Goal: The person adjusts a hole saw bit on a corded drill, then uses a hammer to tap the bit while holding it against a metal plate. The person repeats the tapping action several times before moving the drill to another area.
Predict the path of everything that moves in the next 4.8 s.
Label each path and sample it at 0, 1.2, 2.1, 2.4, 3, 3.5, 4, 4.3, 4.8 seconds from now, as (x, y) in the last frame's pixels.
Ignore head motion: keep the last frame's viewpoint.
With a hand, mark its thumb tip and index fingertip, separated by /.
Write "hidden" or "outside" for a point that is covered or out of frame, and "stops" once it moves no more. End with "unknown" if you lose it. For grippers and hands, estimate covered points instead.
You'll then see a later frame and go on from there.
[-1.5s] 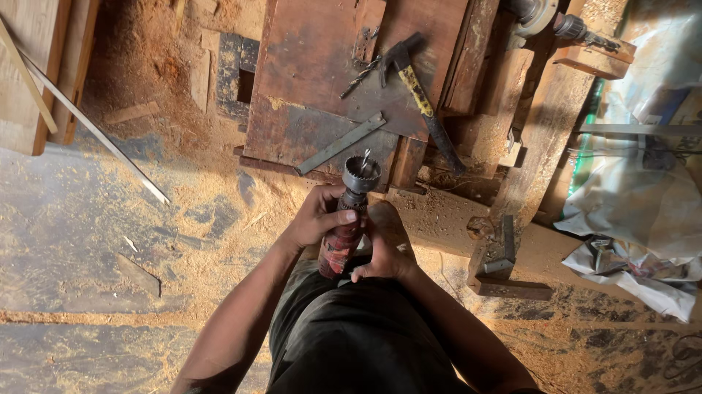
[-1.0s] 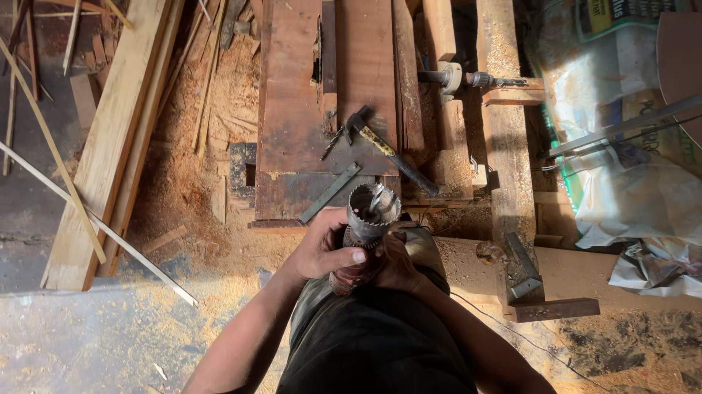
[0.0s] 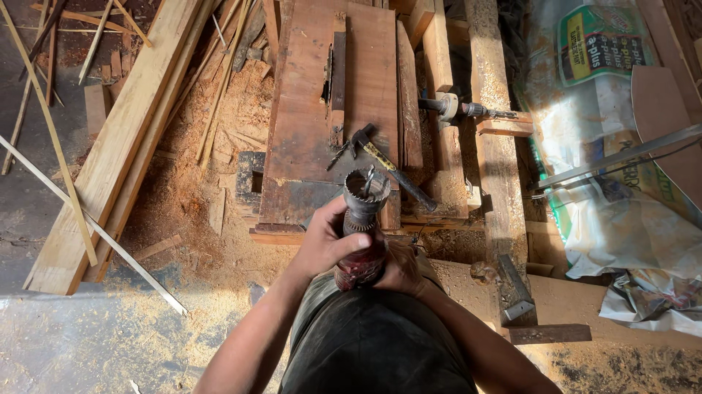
red corded drill with hole saw bit: (361, 234) (372, 249) (371, 224) (382, 222) (412, 201) (414, 197) (413, 193) (414, 193) (414, 201)
left hand: (368, 239)/(374, 203) (374, 271)/(378, 244) (379, 232)/(374, 206) (381, 233)/(392, 209) (412, 216)/(417, 192) (421, 205)/(417, 187) (423, 201)/(419, 183) (424, 201)/(420, 181) (418, 209)/(424, 201)
right hand: (356, 277)/(363, 242) (364, 266)/(368, 239) (372, 227)/(371, 210) (382, 223)/(383, 210) (410, 207)/(415, 188) (426, 187)/(416, 165) (423, 197)/(416, 167) (416, 194)/(418, 178) (417, 202)/(419, 187)

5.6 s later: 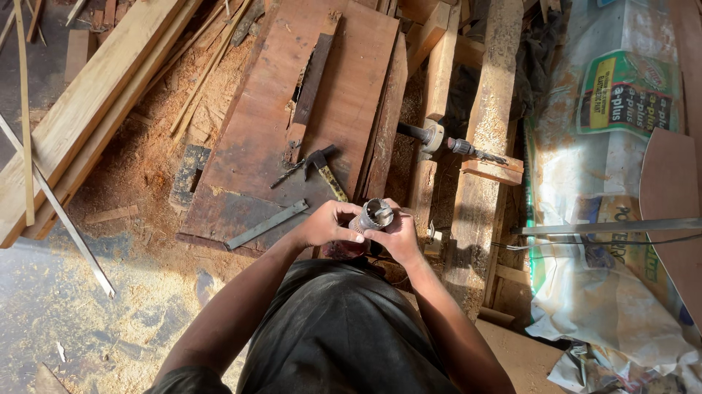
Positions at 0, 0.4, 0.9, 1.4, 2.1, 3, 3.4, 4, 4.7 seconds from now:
red corded drill with hole saw bit: (362, 224) (362, 224) (359, 228) (360, 227) (359, 239) (357, 235) (329, 259) (340, 267) (335, 272)
left hand: (362, 240)/(372, 221) (361, 241)/(371, 218) (358, 242)/(369, 216) (357, 240)/(352, 207) (365, 250)/(368, 228) (348, 259)/(358, 225) (318, 291)/(335, 260) (343, 287)/(335, 268) (334, 291)/(327, 280)
right hand: (364, 233)/(368, 208) (368, 234)/(372, 203) (358, 244)/(365, 211) (354, 233)/(359, 209) (352, 253)/(349, 242) (341, 262)/(351, 235) (318, 301)/(311, 269) (337, 296)/(341, 264) (330, 308)/(335, 284)

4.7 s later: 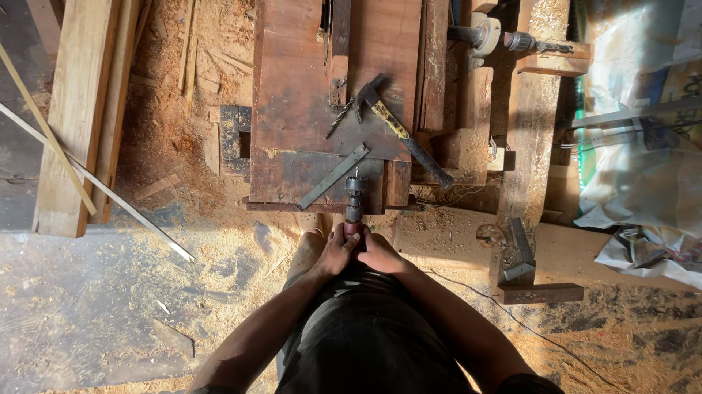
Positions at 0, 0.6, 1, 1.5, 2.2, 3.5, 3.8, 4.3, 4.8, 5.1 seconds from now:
left hand: (356, 239)/(347, 228) (360, 242)/(348, 230) (359, 245)/(347, 230) (360, 239)/(350, 232) (358, 234)/(348, 223) (357, 183)/(344, 175) (357, 184)/(345, 174) (358, 183)/(346, 171) (363, 181)/(345, 171) (364, 181)/(345, 169)
right hand: (355, 256)/(356, 230) (358, 260)/(357, 234) (356, 260)/(358, 239) (354, 255)/(355, 234) (350, 253)/(348, 231) (344, 233)/(352, 232) (338, 247)/(345, 239) (337, 249)/(342, 237) stops

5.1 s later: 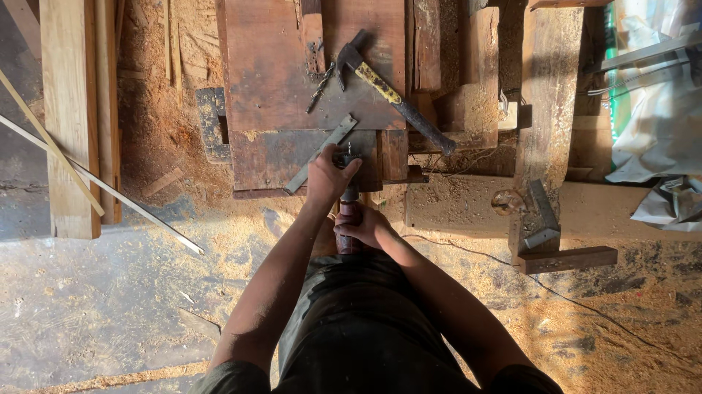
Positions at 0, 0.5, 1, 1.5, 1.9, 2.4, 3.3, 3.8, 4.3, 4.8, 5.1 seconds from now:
red corded drill with hole saw bit: (349, 207) (351, 205) (331, 214) stops
claw hammer with yellow and black handle: (392, 95) (392, 95) (396, 101) (405, 100) (434, 178) (422, 197) (412, 225) (424, 219) (421, 225) stops
flat gray metal plate: (324, 151) (329, 146) (305, 135) (352, 140) (353, 146) (352, 151) (328, 158) (285, 157) (275, 163) (338, 134) (362, 143)
left hand: (359, 162)/(338, 150) (322, 150)/(318, 138) (307, 150)/(299, 147) (358, 141)/(366, 153) (370, 141)/(373, 150) (366, 142)/(365, 155) (340, 146)/(339, 163) (294, 160)/(281, 126) (296, 168)/(299, 174) (343, 135)/(353, 141) (370, 136)/(368, 155)
right hand: (338, 233)/(342, 217) (348, 224)/(351, 212) (401, 125)/(419, 100) (413, 128)/(424, 129) (440, 188)/(444, 199) (429, 205)/(433, 216) (437, 226)/(425, 237) (438, 221)/(423, 227) (431, 223)/(417, 232) stops

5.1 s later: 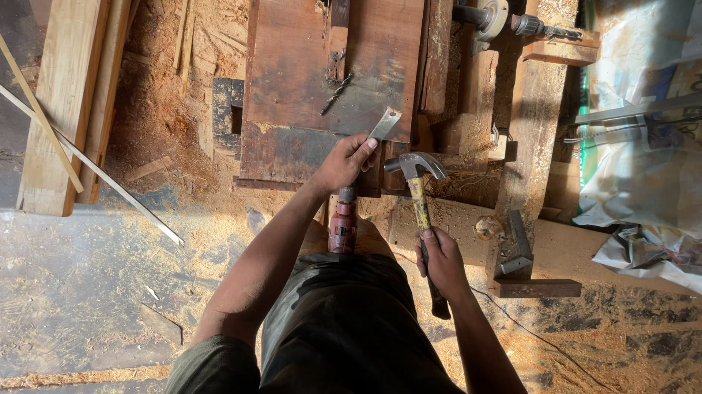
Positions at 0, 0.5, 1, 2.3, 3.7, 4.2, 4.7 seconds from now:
red corded drill with hole saw bit: (346, 208) (346, 208) (346, 208) (346, 208) (346, 208) (321, 205) (332, 196)
claw hammer with yellow and black handle: (424, 224) (426, 222) (509, 200) (444, 210) (420, 215) (418, 225) (416, 224)
flat gray metal plate: (373, 139) (377, 142) (380, 154) (355, 149) (317, 154) (313, 199) (324, 196)
left hand: (375, 140)/(372, 158) (378, 143)/(374, 159) (382, 157)/(372, 169) (358, 149)/(354, 163) (319, 153)/(315, 161) (334, 211)/(317, 206) (341, 212)/(326, 201)
right hand: (427, 231)/(413, 239) (429, 229)/(415, 237) (514, 220)/(489, 214) (448, 218)/(430, 216) (425, 215)/(409, 218) (421, 228)/(411, 235) (419, 223)/(411, 233)

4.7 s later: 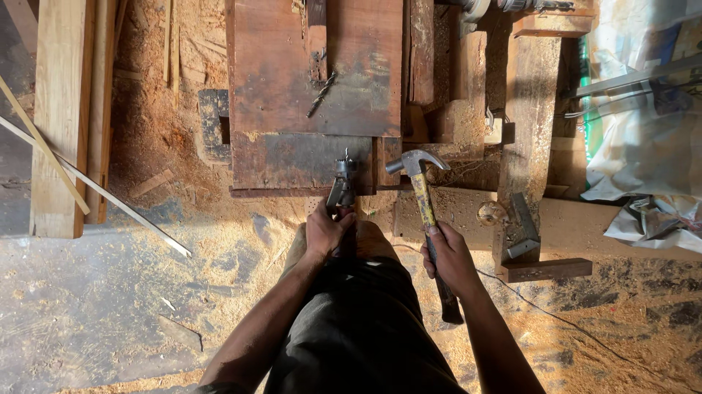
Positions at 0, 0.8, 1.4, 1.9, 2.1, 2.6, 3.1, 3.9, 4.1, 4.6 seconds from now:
red corded drill with hole saw bit: (346, 205) (361, 207) (363, 207) (351, 206) (351, 206) (351, 206) (351, 206) (351, 206) (351, 206) (339, 200)
claw hammer with yellow and black handle: (430, 225) (430, 227) (430, 227) (429, 227) (428, 227) (429, 225) (502, 209) (393, 123) (382, 106) (380, 107)
flat gray metal plate: (335, 199) (341, 184) (346, 180) (342, 167) (350, 150) (367, 144) (373, 156) (272, 138) (271, 131) (267, 130)
left hand: (352, 214)/(336, 204) (361, 194)/(343, 191) (364, 194)/(345, 190) (338, 166)/(347, 184) (339, 146)/(352, 169) (359, 139)/(365, 162) (368, 151)/(367, 173) (281, 123)/(274, 124) (287, 141)/(280, 123) (351, 205)/(344, 201)
right hand: (433, 224)/(425, 234) (431, 229)/(420, 235) (430, 228)/(422, 238) (429, 229)/(419, 236) (429, 227)/(420, 236) (429, 224)/(420, 234) (505, 226)/(481, 218) (390, 143)/(404, 124) (382, 136)/(387, 118) (342, 233)/(350, 224)

